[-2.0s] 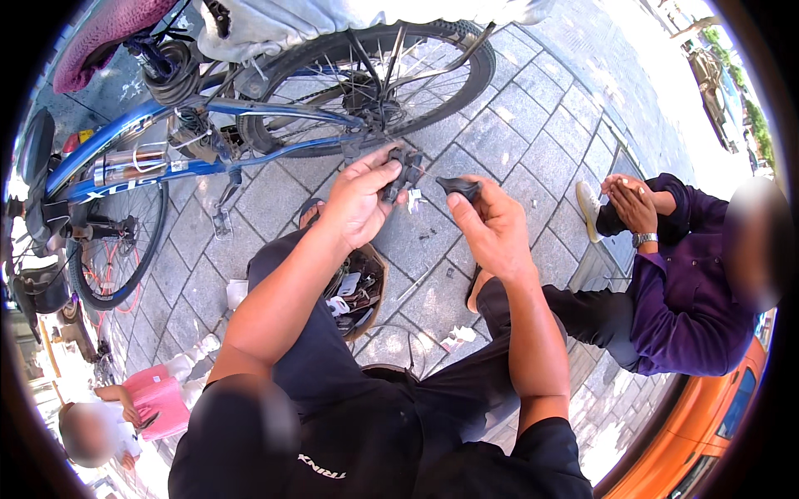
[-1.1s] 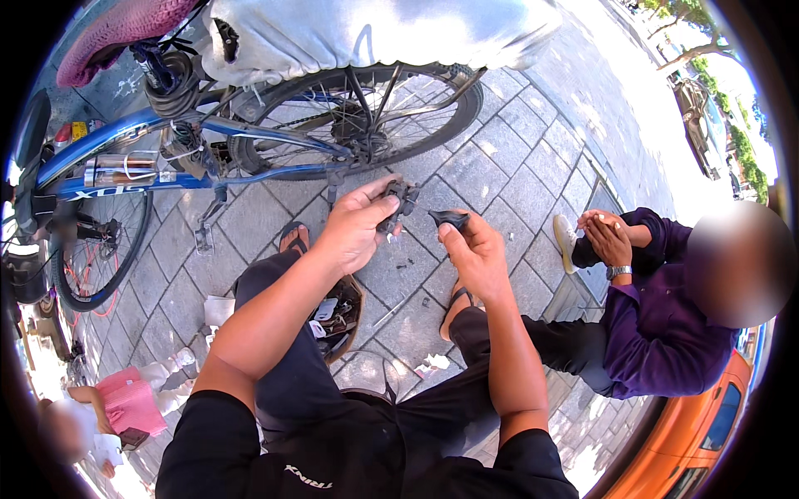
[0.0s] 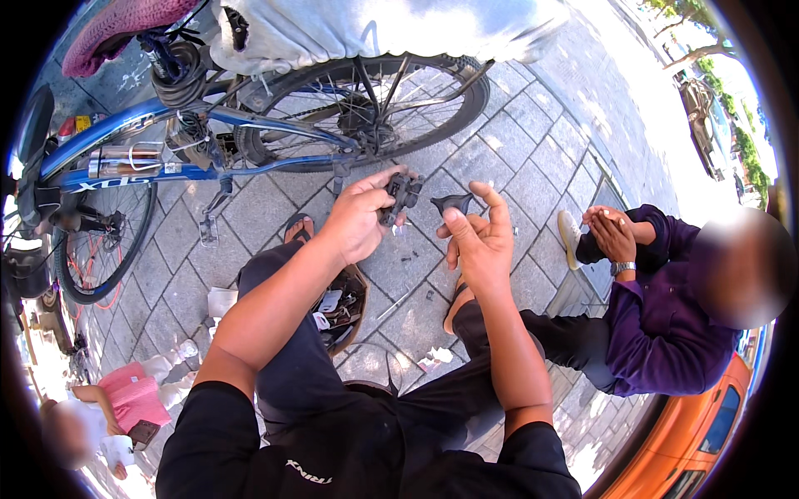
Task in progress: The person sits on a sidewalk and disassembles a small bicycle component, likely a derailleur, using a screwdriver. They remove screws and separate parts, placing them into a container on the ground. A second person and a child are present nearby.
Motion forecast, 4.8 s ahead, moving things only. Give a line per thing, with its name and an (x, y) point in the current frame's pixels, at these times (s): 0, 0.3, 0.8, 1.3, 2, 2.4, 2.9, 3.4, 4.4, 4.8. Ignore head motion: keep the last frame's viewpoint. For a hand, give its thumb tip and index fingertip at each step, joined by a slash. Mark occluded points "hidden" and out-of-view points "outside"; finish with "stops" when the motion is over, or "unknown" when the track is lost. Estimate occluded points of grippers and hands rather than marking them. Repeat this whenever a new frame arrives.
right hand: (453, 213)/(451, 199) (451, 222)/(446, 201) (449, 224)/(461, 210) (460, 205)/(455, 235) (468, 215)/(466, 223) (465, 216)/(455, 238) (470, 207)/(458, 238) (451, 223)/(462, 203) (448, 225)/(453, 211) (458, 215)/(450, 229)

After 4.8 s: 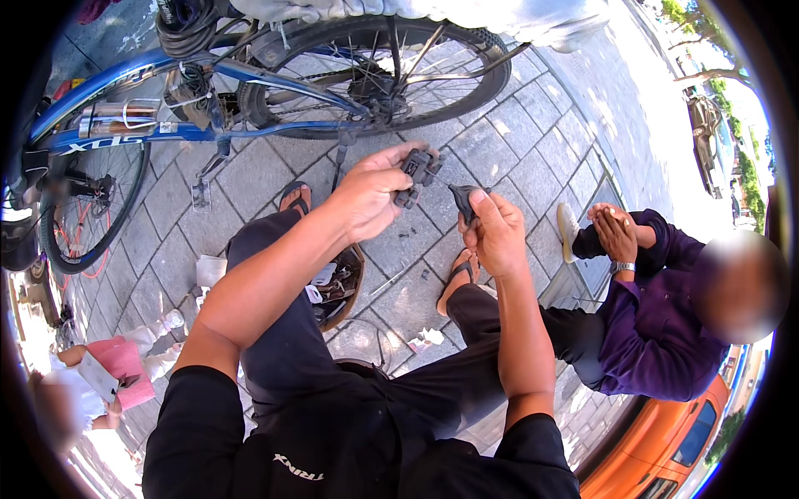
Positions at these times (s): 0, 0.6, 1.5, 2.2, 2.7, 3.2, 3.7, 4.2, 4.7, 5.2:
black bicycle brake caliper: (417, 172) (413, 172) (412, 154) (378, 156) (376, 154) (380, 157) (381, 157) (386, 162) stops
black three-way hex wrench: (466, 200) (462, 197) (460, 183) (433, 190) (422, 188) (432, 190) stops
left hand: (412, 180)/(430, 148) (406, 176)/(425, 144) (406, 152)/(415, 133) (370, 123)/(390, 127) (369, 121)/(386, 117) (373, 122)/(390, 118) (373, 125)/(390, 113) (378, 130)/(392, 119) stops
right hand: (475, 195)/(463, 209) (469, 187)/(462, 206) (459, 186)/(454, 195) (425, 202)/(440, 189) (435, 182)/(420, 212) (430, 208)/(444, 185) (446, 199)/(455, 187) (440, 197)/(437, 194) (451, 193)/(456, 187) (456, 188)/(446, 201)

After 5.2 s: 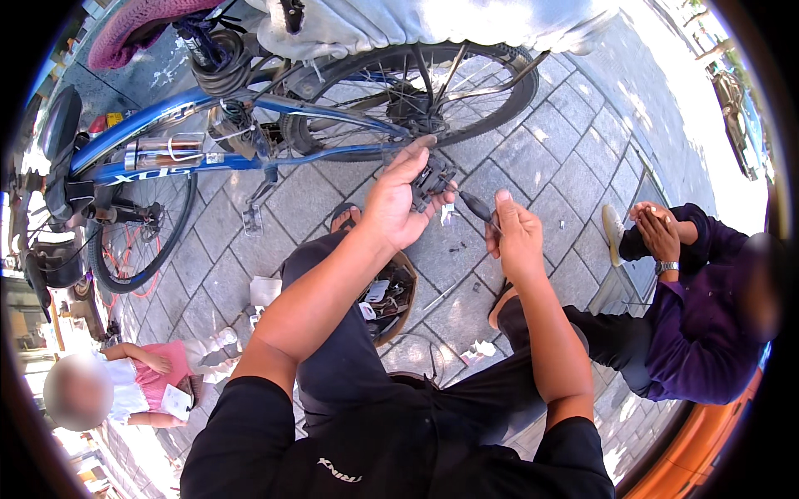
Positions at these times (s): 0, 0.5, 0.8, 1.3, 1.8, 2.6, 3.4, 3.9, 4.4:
left hand: (421, 150)/(431, 142) (421, 148)/(435, 141) (422, 149)/(433, 142) (417, 149)/(434, 144) (415, 150)/(430, 146) (416, 152)/(430, 145) (416, 149)/(426, 142) (405, 144)/(420, 140) (409, 156)/(433, 149)
right hand: (496, 201)/(488, 215) (493, 205)/(476, 221) (472, 220)/(474, 212) (482, 207)/(471, 223) (484, 201)/(470, 217) (493, 203)/(480, 231) (496, 198)/(478, 229) (469, 225)/(473, 190) (466, 223)/(473, 204)

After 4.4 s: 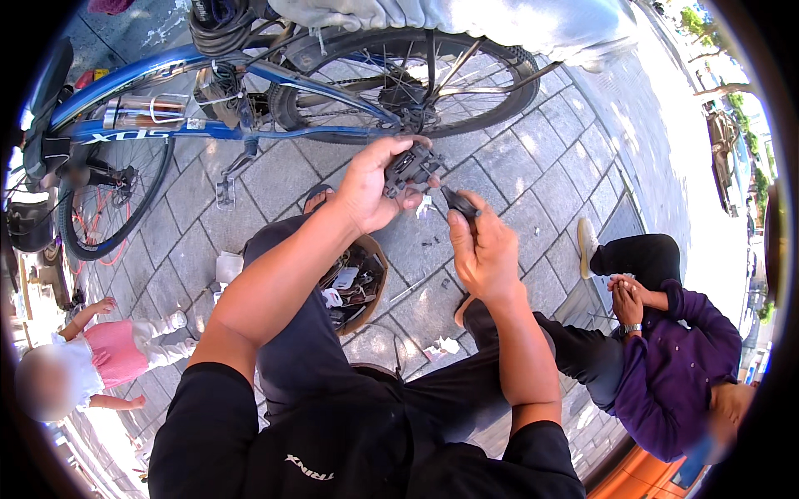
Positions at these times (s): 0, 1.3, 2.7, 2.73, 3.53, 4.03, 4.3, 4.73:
black bicycle brake caliper: (412, 168) (419, 158) (426, 160) (426, 161) (426, 159) stops
left hand: (403, 144)/(428, 141) (415, 151)/(431, 128) (424, 164)/(434, 136) (424, 165)/(433, 136) (421, 162)/(432, 135) (418, 159)/(428, 131) stops
right hand: (452, 220)/(462, 202) (453, 217)/(466, 192) (470, 217)/(480, 189) (469, 216)/(476, 193) (486, 194)/(464, 224) (471, 203)/(466, 199) (490, 190)/(472, 215) (453, 210)/(462, 188)

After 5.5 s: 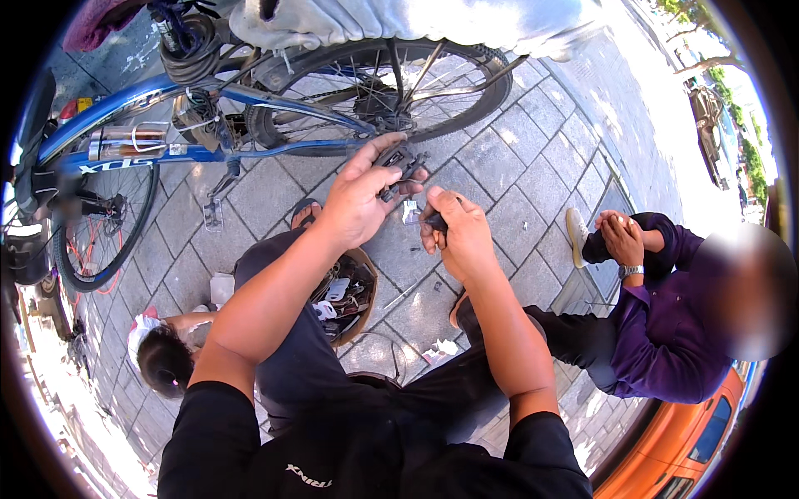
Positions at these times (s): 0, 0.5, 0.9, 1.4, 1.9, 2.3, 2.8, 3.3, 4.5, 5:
black bicycle brake caliper: (401, 168) (403, 175) (396, 176) (404, 178) (399, 175) (397, 174) (407, 176) (414, 187) (413, 174) (401, 169)
black three-way hex wrench: (438, 220) (428, 214) (417, 214) (424, 215) (424, 216) (434, 212) (464, 223) (475, 224) (467, 217) (428, 219)
left hand: (395, 172)/(404, 139) (394, 174)/(406, 144) (384, 167)/(409, 159) (394, 171)/(418, 159) (386, 166)/(416, 163) (386, 167)/(416, 162) (409, 188)/(413, 149) (413, 198)/(425, 163) (400, 157)/(426, 160) (387, 157)/(415, 167)
right hand: (435, 201)/(425, 201) (426, 184)/(411, 190) (418, 186)/(409, 194) (425, 187)/(416, 196) (421, 189)/(413, 193) (411, 202)/(408, 196) (451, 200)/(444, 190) (468, 188)/(460, 191) (465, 177)/(460, 180) (421, 186)/(434, 190)

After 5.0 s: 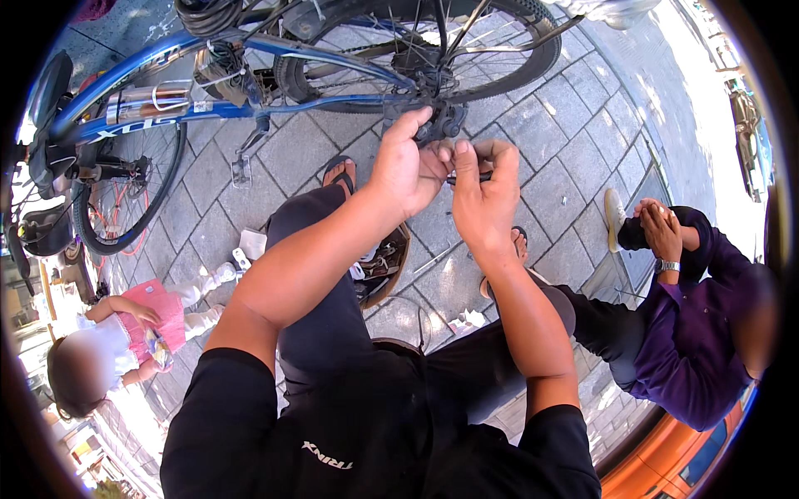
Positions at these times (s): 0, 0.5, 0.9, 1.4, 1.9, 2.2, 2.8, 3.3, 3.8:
black bicycle brake caliper: (441, 122) (451, 140) (459, 155) (469, 175) (430, 99) (434, 108) (444, 117) (446, 120) (446, 128)
black three-way hex wrench: (469, 178) (428, 174) (414, 197) (421, 233) (447, 181) (481, 160) (477, 149) (474, 147) (458, 151)
left hand: (426, 108)/(457, 121) (390, 83)/(401, 100) (405, 102)/(419, 109) (472, 138)/(484, 159) (404, 76)/(431, 83) (413, 81)/(434, 87) (425, 86)/(446, 94) (427, 92)/(448, 99) (427, 103)/(447, 109)
right hand: (463, 142)/(477, 147) (456, 128)/(454, 136) (494, 124)/(486, 134) (492, 130)/(483, 133) (432, 193)/(436, 173) (466, 157)/(470, 153) (461, 146)/(470, 141) (458, 144)/(471, 148) (445, 153)/(461, 145)

